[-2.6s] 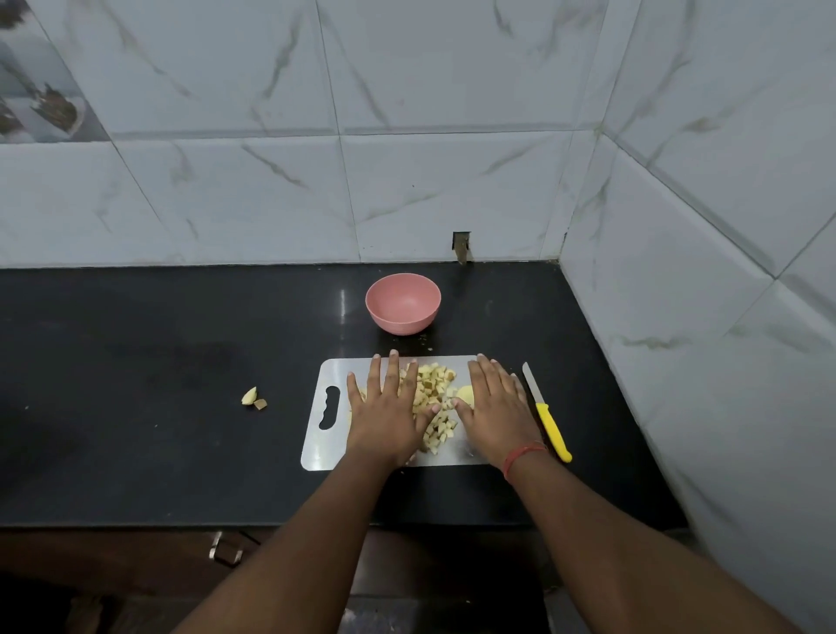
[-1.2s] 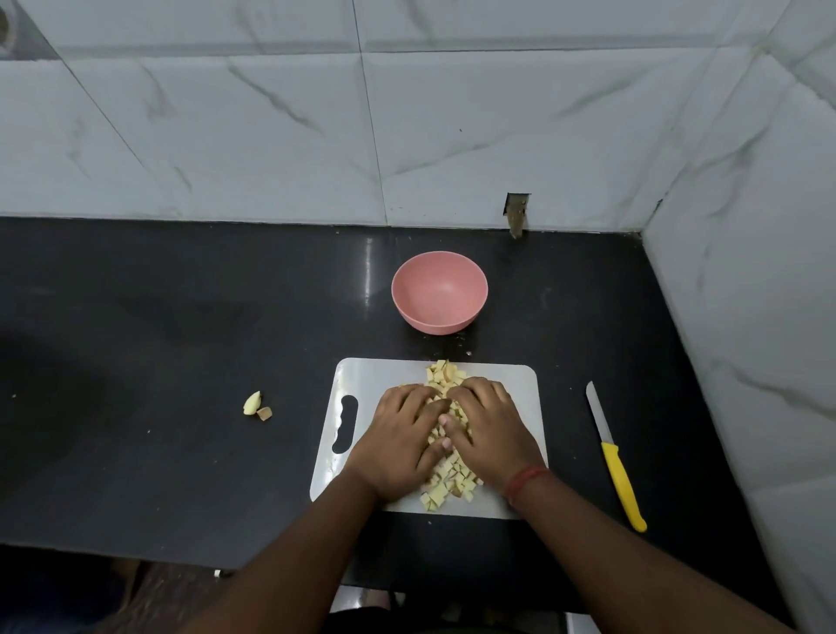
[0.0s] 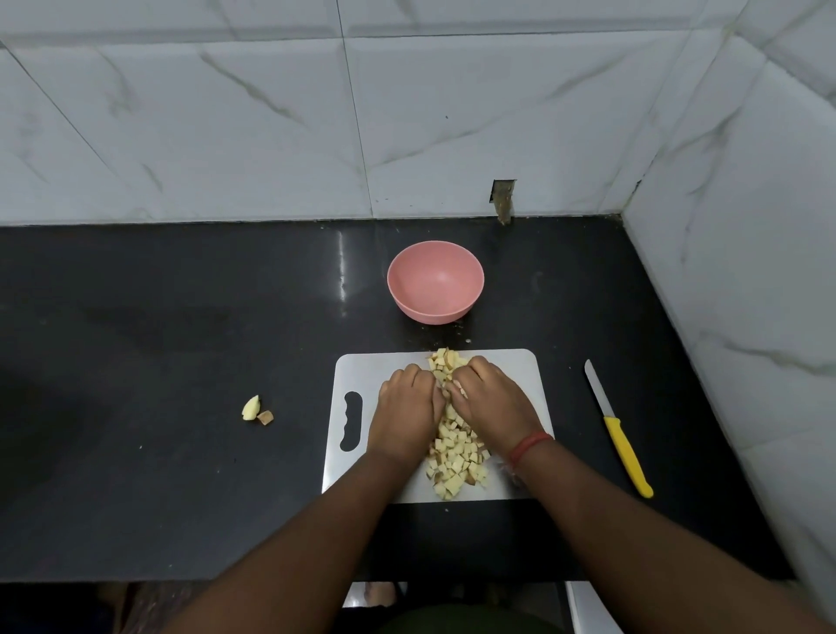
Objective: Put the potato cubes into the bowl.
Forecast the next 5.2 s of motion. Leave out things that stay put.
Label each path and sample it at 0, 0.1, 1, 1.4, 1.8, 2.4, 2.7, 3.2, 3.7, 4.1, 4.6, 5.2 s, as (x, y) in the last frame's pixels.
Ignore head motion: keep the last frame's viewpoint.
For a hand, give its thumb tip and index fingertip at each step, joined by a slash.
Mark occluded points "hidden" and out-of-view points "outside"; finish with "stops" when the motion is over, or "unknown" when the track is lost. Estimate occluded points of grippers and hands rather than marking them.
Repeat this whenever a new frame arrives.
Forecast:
diced potato cubes: (452, 431) (452, 431) (463, 371) (450, 244) (433, 297) (452, 425) (452, 425) (465, 442) (455, 426) (453, 419) (452, 421) (476, 380)
left hand: (432, 381)/(430, 397) (433, 379)/(429, 394) (435, 336)/(443, 356) (430, 227)/(444, 239) (418, 261)/(438, 254) (412, 262)/(429, 240) (441, 341)/(431, 316) (484, 488)/(465, 395) (472, 454)/(452, 382) (461, 428)/(447, 378) (442, 393)/(442, 399) (445, 342)/(454, 364)
right hand: (456, 380)/(460, 389) (457, 377)/(460, 387) (478, 343)/(465, 343) (450, 228)/(441, 227) (434, 262)/(414, 248) (426, 286)/(409, 263) (445, 326)/(439, 327) (447, 383)/(434, 359) (443, 432)/(435, 384) (453, 403)/(445, 392) (453, 390)/(448, 387) (478, 350)/(465, 353)

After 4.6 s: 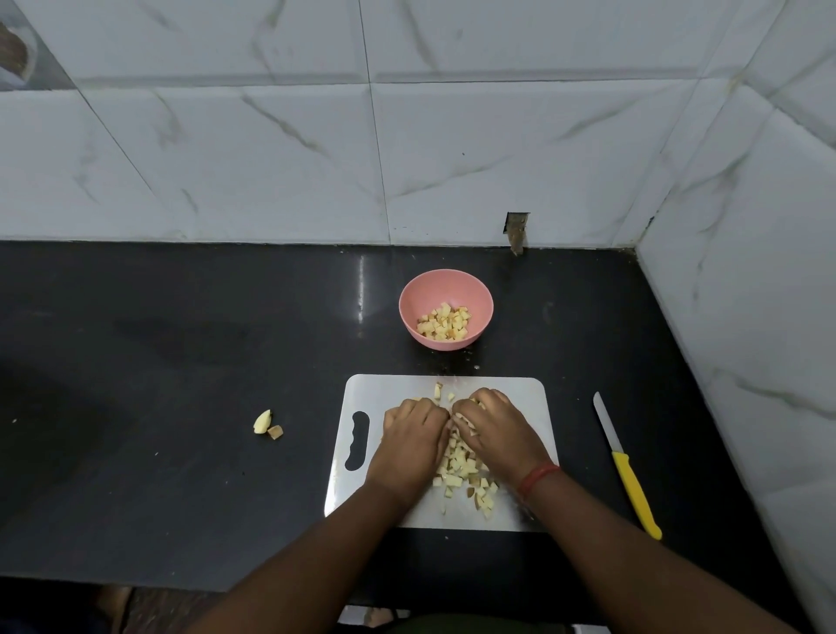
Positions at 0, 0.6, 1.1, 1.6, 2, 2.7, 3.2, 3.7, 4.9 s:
diced potato cubes: (457, 447) (482, 406) (457, 304) (446, 319) (457, 445) (464, 460) (466, 449) (460, 437) (466, 379)
left hand: (448, 418)/(448, 424) (452, 367)/(459, 390) (438, 277)/(450, 278) (434, 251)/(457, 276) (433, 258)/(446, 261) (466, 503)/(465, 405) (463, 469)/(461, 405) (451, 431)/(447, 428) (445, 356)/(451, 377)
right hand: (458, 416)/(454, 412) (483, 376)/(471, 379) (447, 271)/(436, 274) (444, 287)/(433, 282) (441, 303)/(433, 279) (472, 506)/(459, 409) (461, 472)/(460, 410) (456, 444)/(458, 424) (480, 364)/(476, 388)

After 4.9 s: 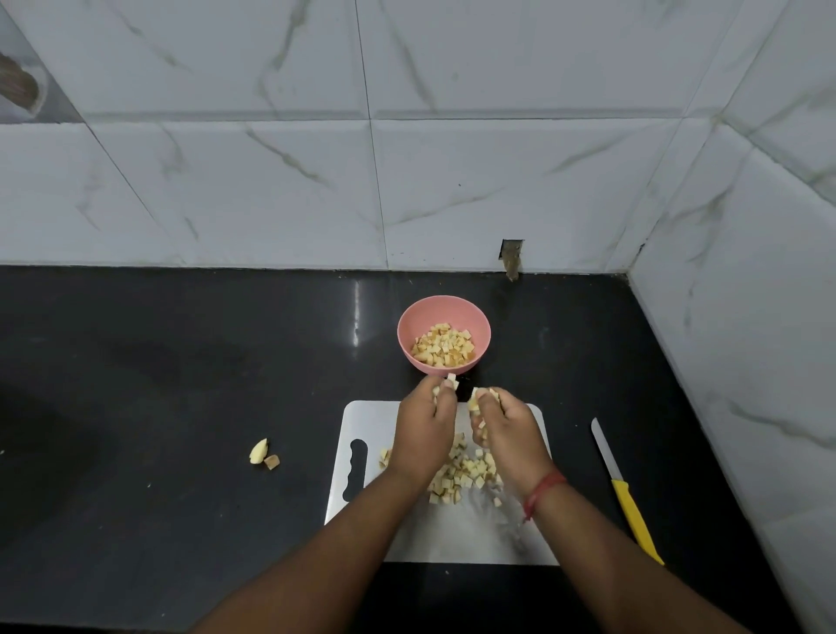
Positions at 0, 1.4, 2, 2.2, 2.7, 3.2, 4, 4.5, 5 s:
diced potato cubes: (465, 408) (445, 338) (445, 468) (445, 468) (446, 468) (451, 470) (444, 465) (455, 433) (458, 318)
left hand: (444, 384)/(451, 406) (423, 307)/(430, 306) (417, 321)/(438, 304) (418, 365)/(425, 363) (453, 479)/(437, 422) (443, 454)/(442, 446) (433, 425)/(428, 449) (417, 397)/(421, 428) (435, 272)/(449, 300)
right hand: (479, 393)/(475, 417) (450, 300)/(458, 313) (459, 303)/(451, 311) (442, 405)/(434, 408) (464, 449)/(451, 419) (442, 483)/(443, 445) (455, 444)/(450, 448) (477, 396)/(459, 404) (467, 277)/(459, 285)

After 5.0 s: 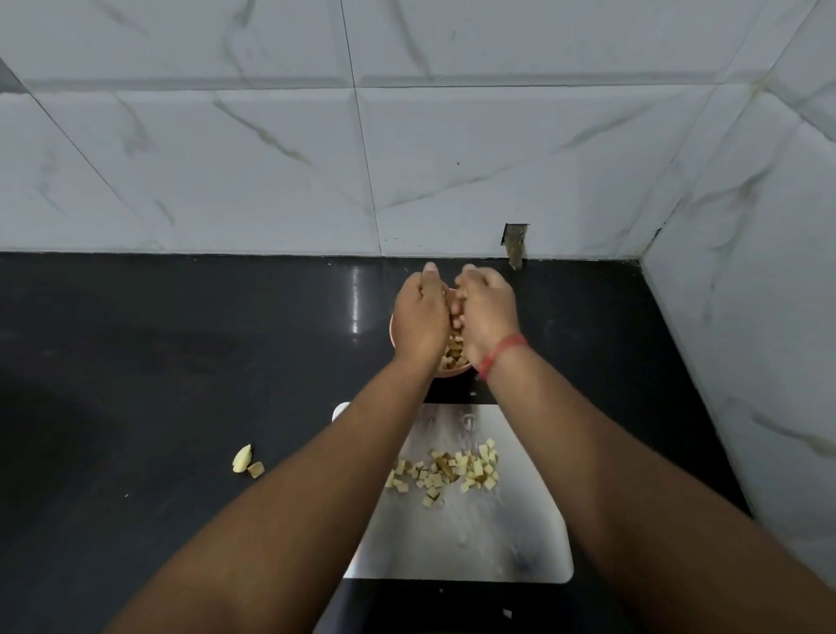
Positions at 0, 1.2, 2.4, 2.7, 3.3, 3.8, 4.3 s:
diced potato cubes: (455, 320) (462, 346) (459, 470) stops
left hand: (429, 267)/(445, 298) (448, 279)/(438, 318) (453, 393)/(427, 342) (468, 456)/(447, 396) (476, 573)/(460, 492) (455, 570)/(438, 488) (443, 517)/(429, 459)
right hand: (465, 271)/(456, 280) (483, 282)/(477, 304) (498, 357)/(480, 333) (500, 435)/(486, 402) (505, 620)/(505, 605) (505, 605)/(499, 602) (495, 603)/(496, 604)

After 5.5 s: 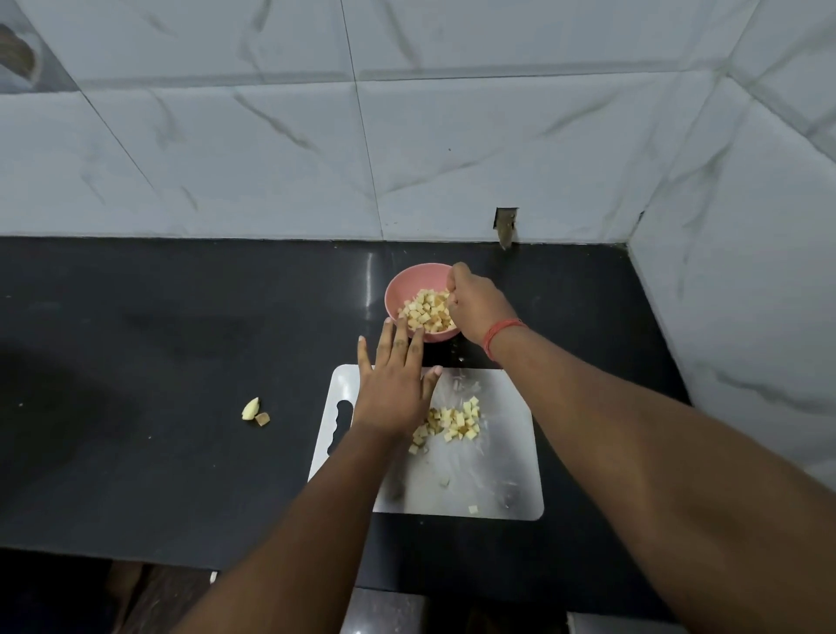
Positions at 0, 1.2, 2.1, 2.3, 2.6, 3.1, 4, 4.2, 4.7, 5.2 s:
diced potato cubes: (449, 422) (430, 411) (450, 402) (451, 362) (436, 285) (435, 321) (432, 305) (432, 305) (424, 413) (425, 412)
left hand: (434, 363)/(416, 324) (413, 415)/(416, 418) (413, 361)/(418, 386) (408, 323)/(418, 339) (415, 258)/(429, 269) (418, 279)/(435, 274) (421, 343)/(423, 330) (419, 387)/(416, 361) (418, 436)/(419, 389) (411, 414)/(417, 409)
right hand: (457, 297)/(454, 287) (439, 410)/(436, 413) (457, 369)/(445, 367) (452, 337)/(441, 333) (432, 264)/(417, 259) (435, 272)/(423, 275) (461, 344)/(447, 337) (444, 399)/(440, 373) (423, 457)/(431, 390) (433, 415)/(420, 396)

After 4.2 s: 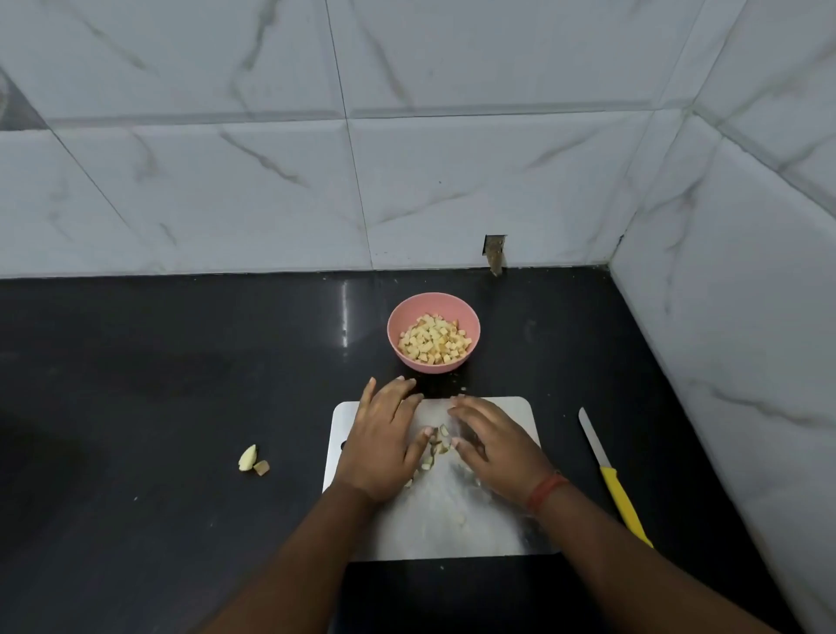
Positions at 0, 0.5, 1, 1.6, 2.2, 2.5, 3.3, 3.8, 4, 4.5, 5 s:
diced potato cubes: (434, 339) (434, 450) (433, 448) (433, 433) (451, 435) (458, 344) (434, 342) stops
left hand: (428, 424)/(421, 396) (431, 475)/(426, 425) (420, 451)/(424, 445) (418, 426)/(417, 426) (422, 400)/(423, 434) (417, 311)/(432, 340) (411, 308)/(424, 299) (423, 448)/(413, 439) (422, 467)/(410, 457) (405, 470)/(412, 465) (415, 463)/(423, 465)
right hand: (454, 434)/(447, 407) (437, 497)/(439, 425) (442, 451)/(427, 432) (446, 428)/(445, 433) (458, 411)/(455, 422) (466, 328)/(465, 331) (448, 305)/(435, 310) (434, 450)/(423, 439) (459, 465)/(443, 453) (473, 477)/(450, 438) (457, 479)/(438, 463)

